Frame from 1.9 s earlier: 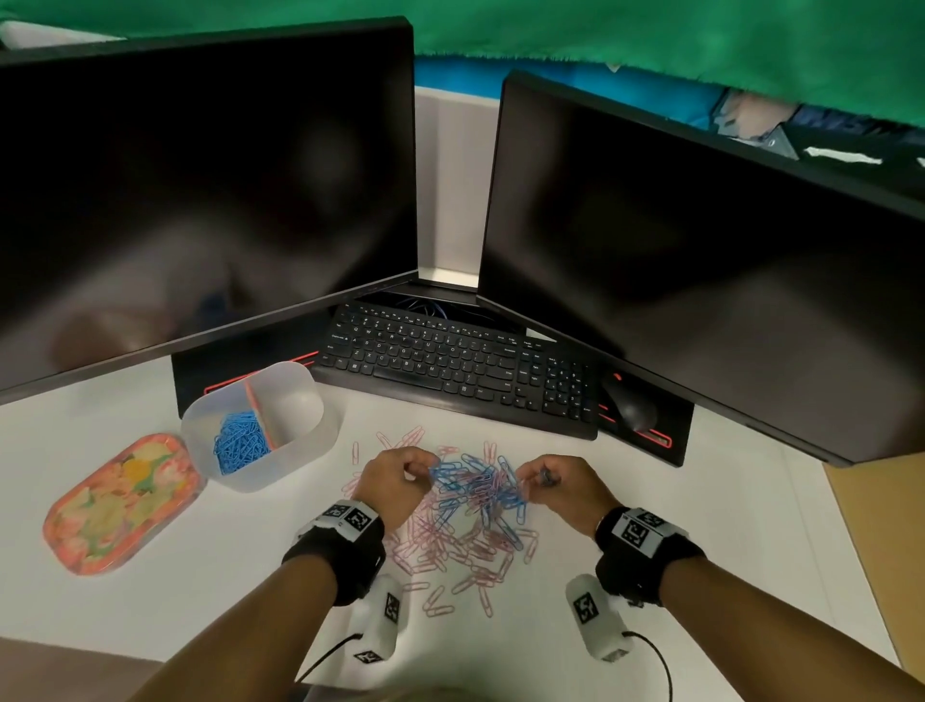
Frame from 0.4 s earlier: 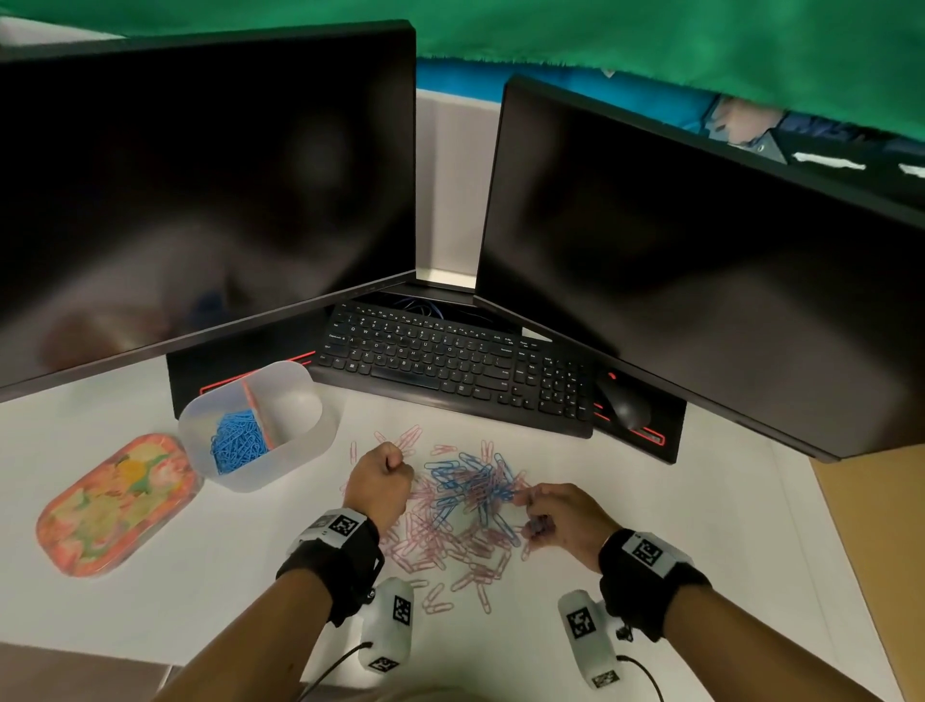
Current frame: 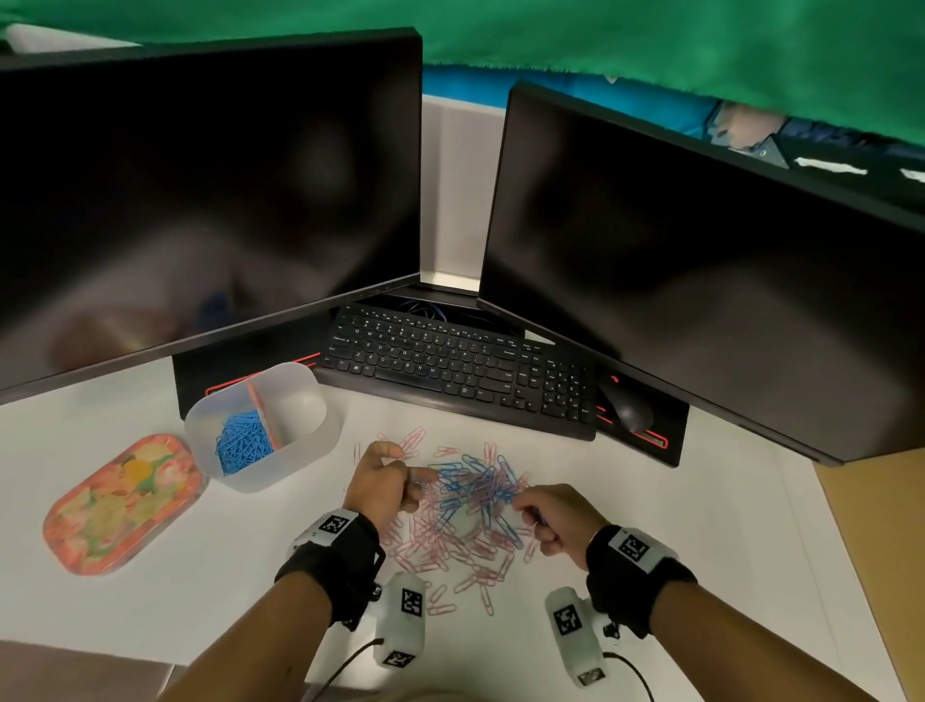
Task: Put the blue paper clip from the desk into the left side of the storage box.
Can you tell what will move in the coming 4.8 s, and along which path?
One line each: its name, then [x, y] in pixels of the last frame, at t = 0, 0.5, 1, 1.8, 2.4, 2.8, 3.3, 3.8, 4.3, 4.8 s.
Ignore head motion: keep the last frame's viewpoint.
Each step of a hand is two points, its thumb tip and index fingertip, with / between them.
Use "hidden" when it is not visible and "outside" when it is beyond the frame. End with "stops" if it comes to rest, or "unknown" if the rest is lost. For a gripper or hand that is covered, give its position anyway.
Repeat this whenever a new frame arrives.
bunch of blue paper clips: hidden hidden hidden hidden hidden hidden [437, 458] [419, 457] [402, 455] [288, 430]
bunch of blue paper clips: hidden hidden hidden hidden hidden hidden [330, 472] [313, 474] [340, 487] [207, 436]
left hand: [393, 482]/[399, 459] [413, 470]/[427, 469] [441, 473]/[447, 476] [418, 481]/[424, 484] [400, 485]/[396, 487] [394, 495]/[382, 493] [361, 473]/[369, 478] [336, 471]/[348, 472] [329, 477]/[341, 479] [196, 425]/[208, 422]
right hand: [519, 506]/[523, 514] [500, 465]/[496, 469] [486, 463]/[483, 474] [459, 433]/[467, 446] [453, 468]/[441, 470] [453, 476]/[434, 474] [429, 442]/[412, 450] [369, 463]/[366, 477] [374, 466]/[376, 477] [261, 419]/[256, 425]

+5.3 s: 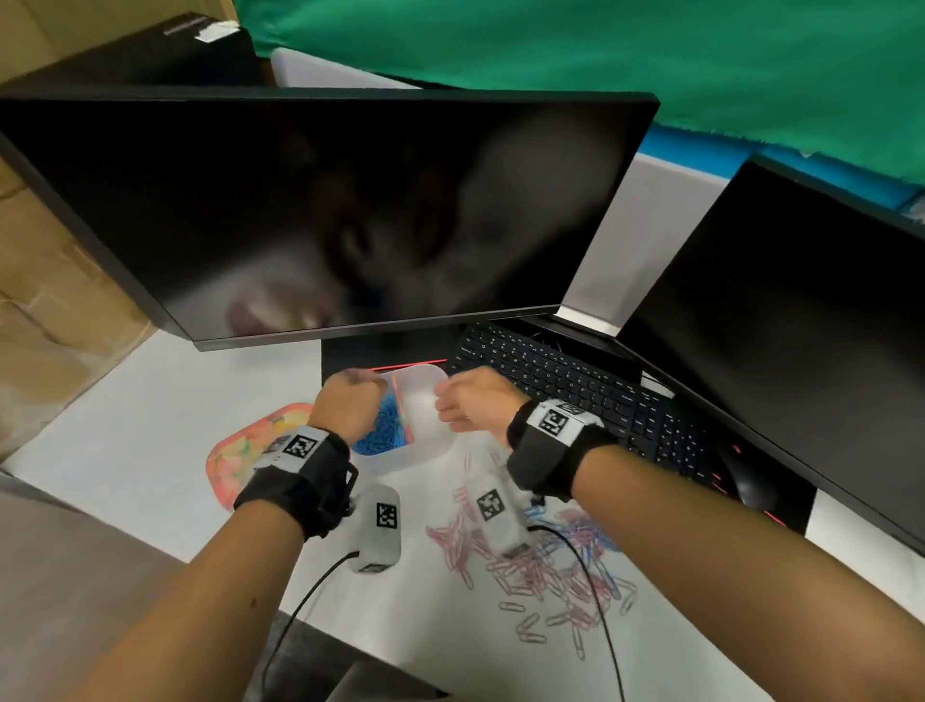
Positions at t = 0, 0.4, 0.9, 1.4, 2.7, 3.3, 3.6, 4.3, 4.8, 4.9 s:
bunch of blue paper clips: hidden hidden hidden [520, 480] hidden hidden hidden hidden [549, 536] [547, 535]
left hand: [375, 387]/[386, 381] [519, 488]/[529, 493] [523, 503]/[528, 503] [514, 492]/[533, 482] [508, 493]/[523, 499] [561, 496]/[563, 518] [600, 538]/[599, 535] [549, 523]/[554, 518] [544, 531]/[531, 534] [537, 529]/[529, 530]
right hand: [444, 398]/[435, 403] [577, 498]/[560, 507] [563, 523]/[556, 528] [565, 524]/[545, 517] [562, 540]/[545, 535] [636, 524]/[632, 541] [627, 567]/[622, 569] [627, 560]/[612, 560] [632, 543]/[622, 544] [629, 540]/[621, 539]

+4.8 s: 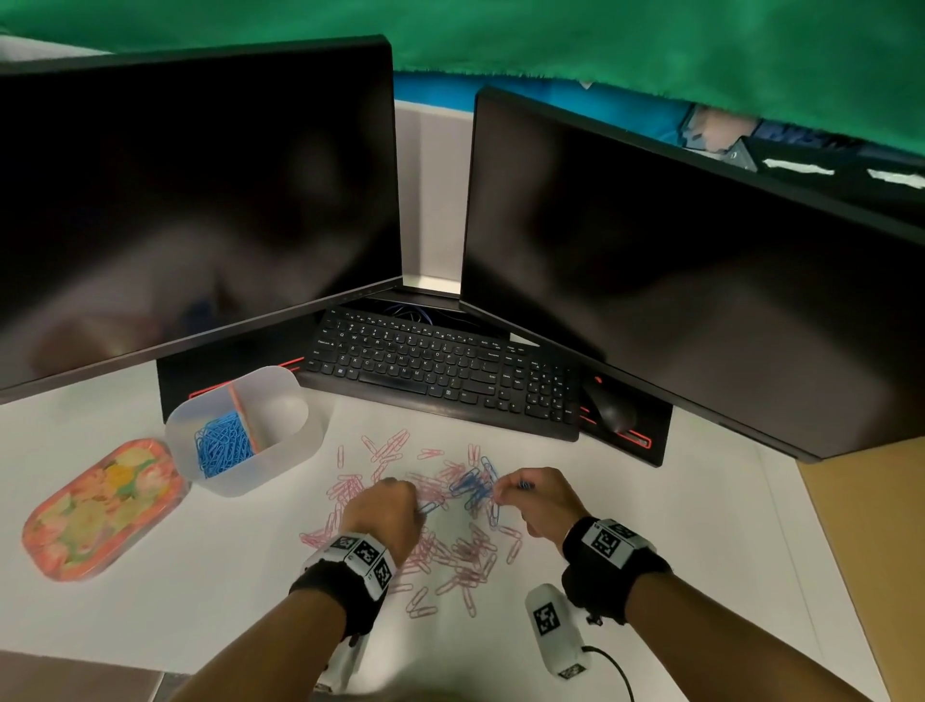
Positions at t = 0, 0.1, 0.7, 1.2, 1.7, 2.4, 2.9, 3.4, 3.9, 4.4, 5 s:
bunch of blue paper clips: [522, 485] [521, 482] [472, 492] [357, 454] hidden hidden hidden hidden hidden hidden hidden
bunch of blue paper clips: [428, 508] [427, 508] [409, 505] [284, 483] hidden hidden hidden hidden hidden hidden hidden
bunch of blue paper clips: hidden hidden hidden hidden hidden hidden hidden [516, 494] [527, 478] [509, 456] [511, 451]
left hand: [421, 505]/[411, 511] [414, 505]/[409, 508] [395, 511]/[403, 513] [289, 474]/[296, 467] [176, 412]/[192, 417] [399, 450]/[416, 445] [460, 477]/[455, 473] [436, 487]/[437, 490] [438, 480]/[438, 474] [435, 474]/[439, 481] [423, 484]/[430, 455]
right hand: [502, 494]/[494, 497] [498, 491]/[492, 493] [464, 485]/[464, 487] [342, 434]/[338, 438] [205, 406]/[212, 403] [500, 445]/[487, 449] [501, 494]/[500, 500] [516, 475]/[505, 481] [527, 472]/[512, 460] [503, 467]/[503, 462] [502, 464]/[502, 477]

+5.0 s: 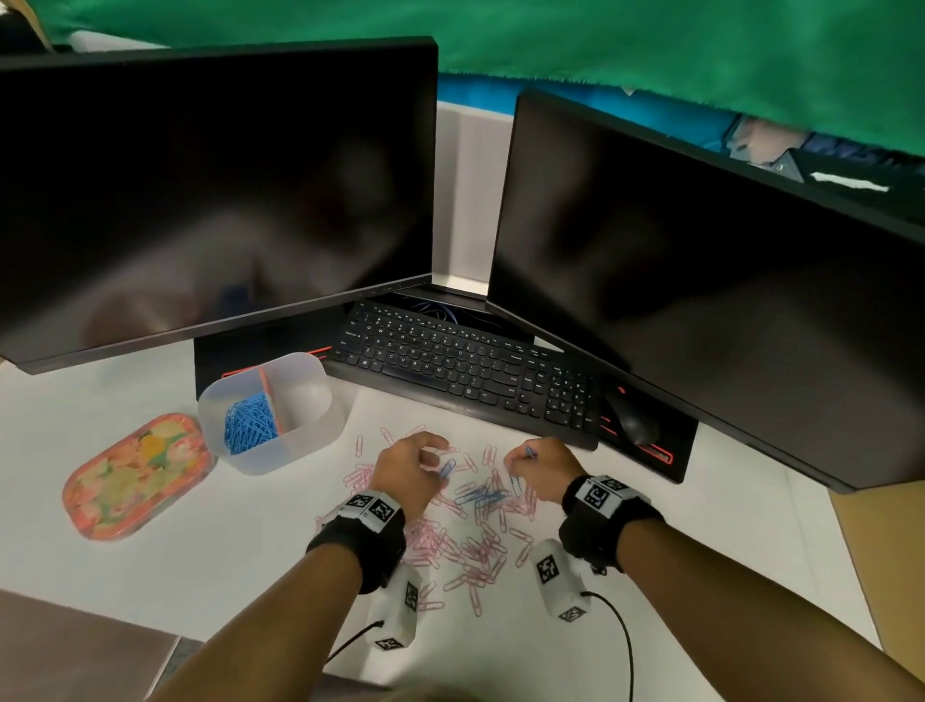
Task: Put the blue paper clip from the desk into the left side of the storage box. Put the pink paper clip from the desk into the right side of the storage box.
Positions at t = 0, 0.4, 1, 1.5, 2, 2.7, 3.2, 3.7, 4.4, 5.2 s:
bunch of blue paper clips: [528, 454] [529, 479] [510, 485] [495, 489] [490, 457] hidden hidden hidden hidden hidden
bunch of blue paper clips: [445, 469] [437, 462] [444, 473] [450, 482] [413, 485] [324, 443] [246, 415] hidden hidden hidden
pile of pink paper clips: [460, 547] [460, 547] [460, 547] [460, 547] [460, 547] [460, 547] [460, 547] [418, 519] [433, 534] [417, 530]
left hand: [438, 479]/[446, 451] [418, 477]/[450, 456] [456, 492]/[459, 493] [437, 477]/[455, 473] [420, 469]/[429, 476] [303, 414]/[338, 414] [230, 383]/[238, 390] [371, 480]/[372, 451] [414, 510]/[425, 448] [395, 564]/[416, 481]
right hand: [518, 467]/[516, 480] [520, 461]/[512, 467] [497, 495]/[495, 497] [502, 494]/[485, 485] [473, 463]/[460, 476] [339, 385]/[322, 397] [528, 475]/[527, 456] [427, 529]/[451, 470] [424, 474]/[426, 430] [428, 532]/[424, 478]

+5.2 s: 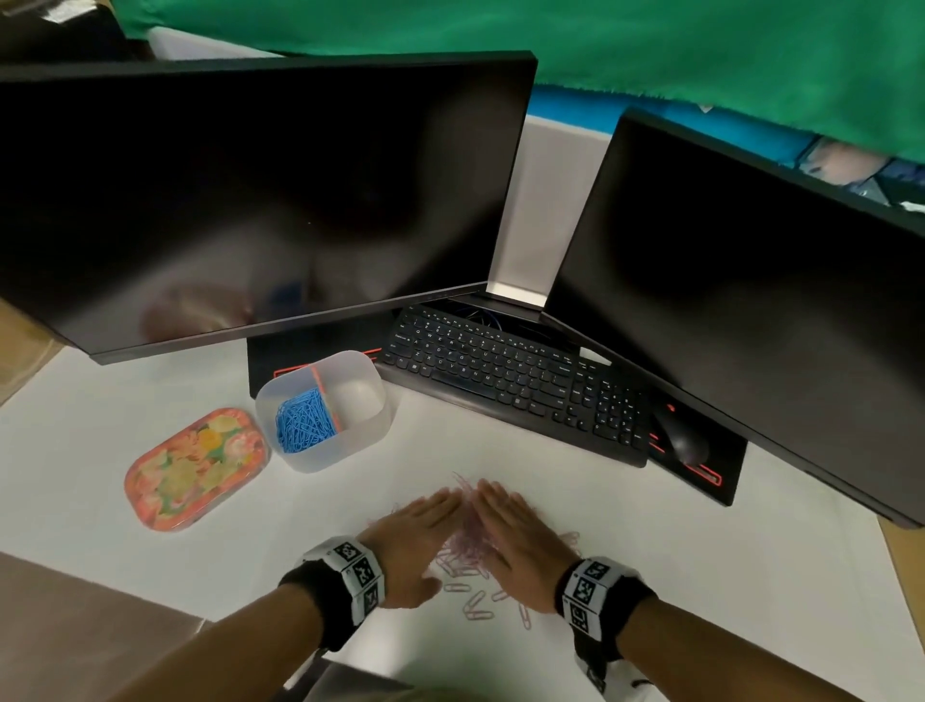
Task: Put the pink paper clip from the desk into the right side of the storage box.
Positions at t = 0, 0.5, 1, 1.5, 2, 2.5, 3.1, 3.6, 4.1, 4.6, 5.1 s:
bunch of pink paper clips: hidden hidden hidden [465, 523] [436, 504] [365, 379] [356, 401] stops
bunch of pink paper clips: hidden hidden hidden [497, 531] [504, 518] [455, 457] [350, 369] hidden hidden hidden hidden
pile of pink paper clips: [467, 538] [479, 542] [487, 542] [482, 539] [471, 541] [471, 541] [471, 541] [471, 541] [472, 554] [489, 558] [491, 558]
left hand: [449, 572]/[470, 490] [413, 607]/[411, 489] [467, 564]/[470, 508] [471, 532]/[469, 525] [446, 514]/[449, 507] [356, 385]/[355, 382] [305, 380]/[319, 369] [382, 457]/[397, 434] [432, 566]/[467, 495] [453, 561]/[460, 510] [475, 617]/[469, 504]
right hand: [481, 542]/[475, 487] [547, 634]/[574, 513] [486, 572]/[506, 515] [498, 535]/[496, 536] [502, 532]/[499, 541] [447, 467]/[454, 479] [356, 385]/[358, 386] [464, 425]/[449, 412] [495, 563]/[471, 507] [538, 564]/[520, 532] [502, 596]/[521, 536]

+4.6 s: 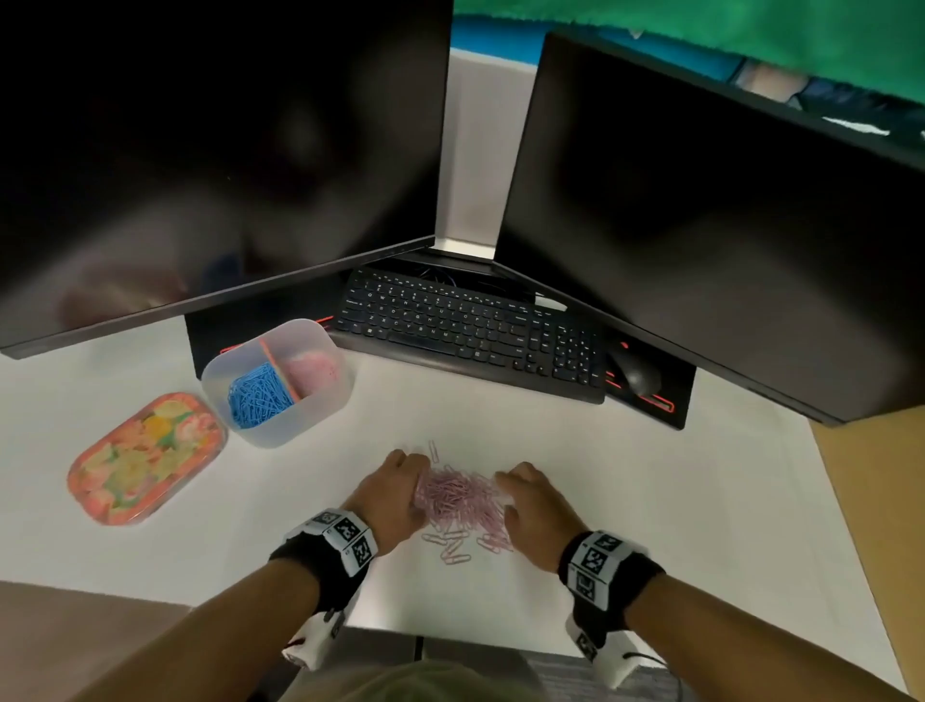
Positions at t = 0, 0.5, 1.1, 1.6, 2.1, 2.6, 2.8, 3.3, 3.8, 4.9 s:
bunch of pink paper clips: hidden hidden [443, 480] [421, 469] [312, 354] hidden hidden hidden hidden hidden
bunch of pink paper clips: hidden hidden [464, 479] [474, 467] [430, 416] [316, 341] [308, 349] hidden hidden hidden
left hand: [428, 512]/[430, 465] [454, 561]/[438, 457] [439, 486]/[451, 488] [420, 466]/[436, 460] [314, 352]/[323, 355] [246, 344]/[268, 337] [252, 357]/[271, 356] [377, 477]/[393, 419] [429, 543]/[431, 460] [440, 489]/[436, 496]
right hand: [510, 504]/[491, 478] [478, 538]/[492, 481] [458, 482]/[457, 485] [466, 473]/[462, 483] [425, 423]/[421, 427] [322, 352]/[320, 357] [307, 359]/[309, 348] [439, 474]/[412, 427] [485, 523]/[474, 452] [450, 498]/[452, 493]

